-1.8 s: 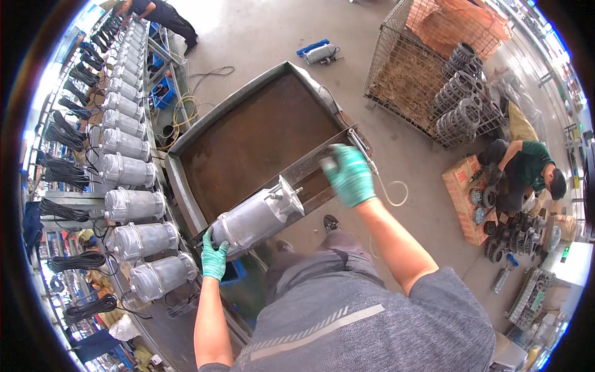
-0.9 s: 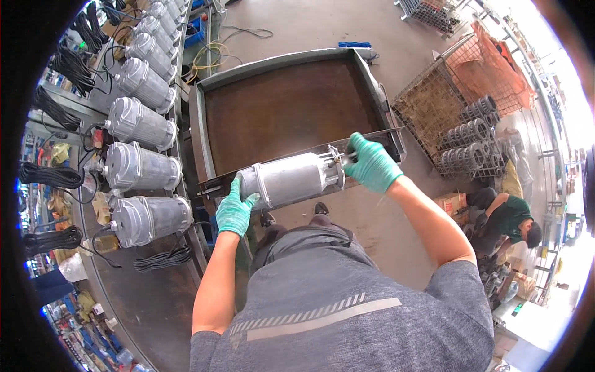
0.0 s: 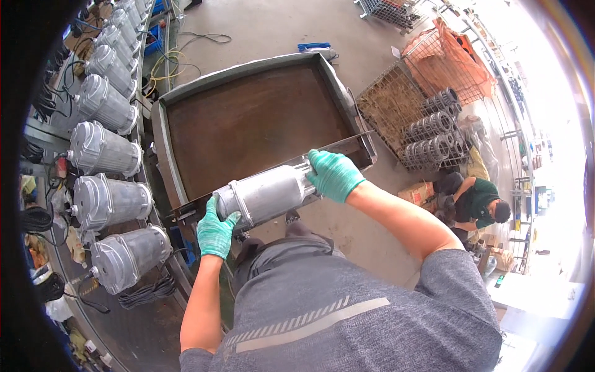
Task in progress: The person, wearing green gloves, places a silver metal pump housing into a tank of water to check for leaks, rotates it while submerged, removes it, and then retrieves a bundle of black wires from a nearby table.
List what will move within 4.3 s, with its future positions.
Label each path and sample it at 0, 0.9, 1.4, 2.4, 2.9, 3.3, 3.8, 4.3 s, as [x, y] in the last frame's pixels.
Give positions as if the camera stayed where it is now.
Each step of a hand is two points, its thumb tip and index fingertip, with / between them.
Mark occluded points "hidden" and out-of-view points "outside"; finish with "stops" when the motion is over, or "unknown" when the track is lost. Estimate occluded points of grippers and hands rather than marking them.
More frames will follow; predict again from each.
left hand: [237, 217]/[214, 194] [237, 222]/[216, 198] [239, 222]/[215, 197] [230, 219]/[208, 198] [242, 218]/[216, 201] [239, 214]/[216, 199] [183, 216]/[179, 210] [190, 224]/[187, 215]
right hand: [312, 171]/[316, 164] [311, 179]/[316, 168] [310, 179]/[315, 167] [364, 139]/[365, 138] [318, 191]/[316, 156] [309, 163]/[314, 157] [314, 163]/[317, 156] [313, 160]/[317, 154]

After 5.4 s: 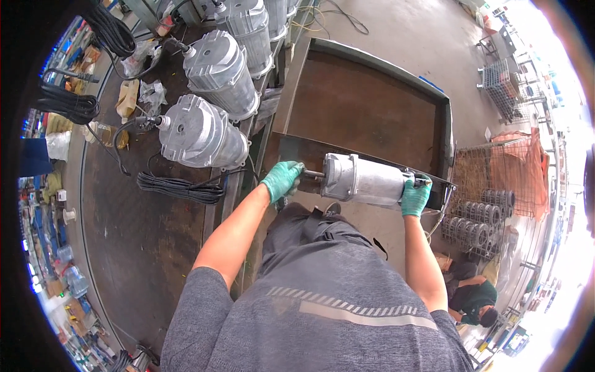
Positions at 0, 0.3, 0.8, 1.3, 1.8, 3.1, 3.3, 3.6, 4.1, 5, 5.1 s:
thin metal tube fitting: [312, 174] [312, 172] [312, 174] [311, 175] [313, 172] [302, 171] [303, 172] [301, 171] [300, 171] [296, 171] [292, 171]
left hand: [303, 166]/[303, 175] [302, 178]/[301, 163] [306, 177]/[306, 161] [304, 179]/[304, 163] [310, 178]/[309, 162] [299, 180]/[298, 168] [301, 181]/[296, 183] [299, 174]/[292, 167] [298, 153]/[298, 174] [295, 180]/[286, 169] [291, 180]/[284, 170]

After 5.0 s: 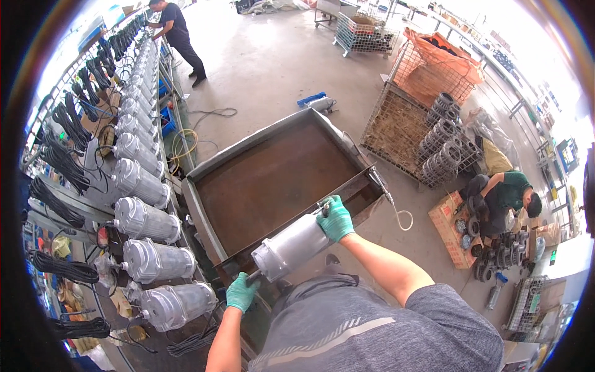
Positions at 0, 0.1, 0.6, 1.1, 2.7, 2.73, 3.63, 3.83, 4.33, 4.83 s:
small metal valve fitting: [324, 206] [324, 207] [325, 209] [325, 209] [339, 205] [339, 205] [338, 206] [339, 206] [335, 209] [323, 209]
air hose with metal nozzle: [385, 191] [385, 191] [385, 191] [377, 188] [253, 304] [253, 304] [254, 308] [255, 308] [253, 305] [325, 243]
left hand: [258, 283]/[247, 280] [257, 284]/[246, 281] [252, 284]/[234, 270] [232, 284]/[218, 278] [236, 279]/[244, 282] [237, 279]/[244, 282] [239, 279]/[246, 283] [239, 279]/[246, 283] [231, 279]/[239, 283] [303, 225]/[304, 219]
right hand: [322, 213]/[324, 206] [321, 213]/[323, 207] [332, 215]/[329, 204] [373, 192]/[371, 196] [325, 211]/[321, 206] [325, 211]/[321, 206] [325, 210]/[320, 206] [326, 210]/[321, 207] [321, 214]/[318, 204] [333, 255]/[327, 236]

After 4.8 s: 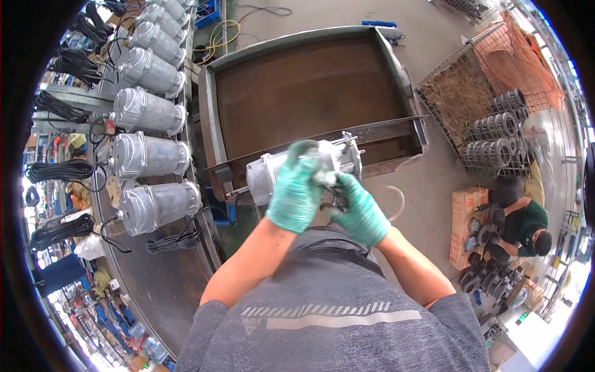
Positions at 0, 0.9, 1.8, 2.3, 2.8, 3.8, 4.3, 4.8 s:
silver metal pump housing: [279, 173] [308, 165] [306, 165] [308, 166] [299, 171] [296, 118] [302, 107] [293, 116]
small metal valve fitting: [347, 142] [347, 142] [347, 142] [347, 142] [347, 142] [359, 89] [323, 88] [331, 101]
air hose with metal nozzle: [330, 186] [351, 146] [345, 143] [424, 134] [408, 154] stops
bundled black power cable: [173, 242] [173, 242] [173, 242] [173, 242] [173, 242] [168, 229] [195, 216] [198, 217]
left hand: [311, 155]/[316, 147] [315, 189]/[299, 147] [318, 190]/[302, 147] [311, 191]/[298, 149] [241, 183]/[227, 177] [219, 153]/[222, 162] [247, 132]/[244, 141] [244, 134]/[243, 145]
right hand: [335, 202]/[337, 177] [351, 145]/[353, 134] [350, 139]/[356, 135] [425, 134]/[426, 128] [406, 119]/[411, 111] [371, 86]/[361, 93] [328, 89]/[324, 91] [336, 106]/[328, 98]

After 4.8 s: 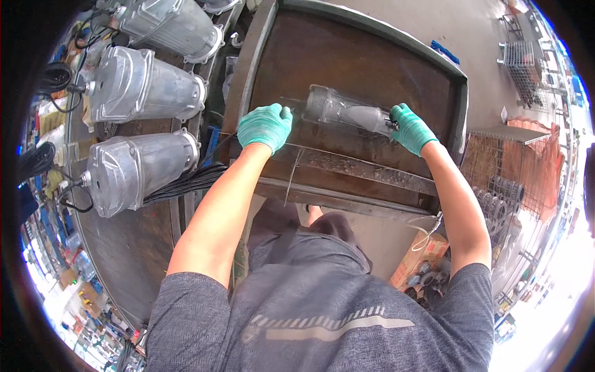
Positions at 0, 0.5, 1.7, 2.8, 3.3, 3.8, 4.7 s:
bundled black power cable: [188, 184] [177, 189] [162, 190] hidden hidden hidden hidden
left hand: [286, 108]/[276, 118] [283, 112]/[274, 120] [281, 110]/[269, 117] [275, 109]/[262, 116] [270, 108]/[256, 115] stops
right hand: [393, 130]/[390, 117] [398, 130]/[395, 126] [447, 150]/[445, 156] [444, 149]/[441, 156] stops

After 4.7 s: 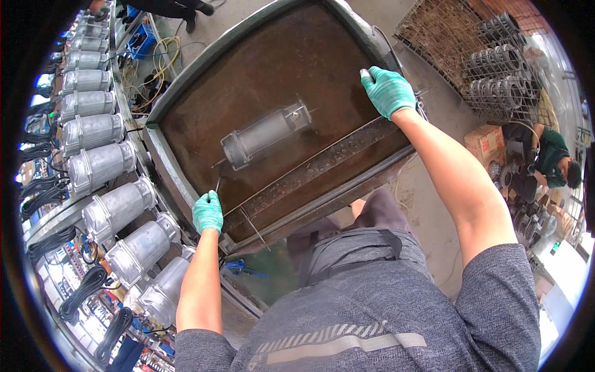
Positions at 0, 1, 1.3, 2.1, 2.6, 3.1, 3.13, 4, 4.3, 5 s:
bundled black power cable: hidden hidden hidden hidden hidden hidden hidden [204, 283] [208, 279] [213, 273]
left hand: [211, 191]/[212, 200] [211, 191]/[212, 201] [212, 191]/[213, 201] [213, 190]/[213, 201] [213, 190]/[213, 200] [213, 189]/[215, 198] [214, 189]/[215, 198] [215, 187]/[220, 195] stops

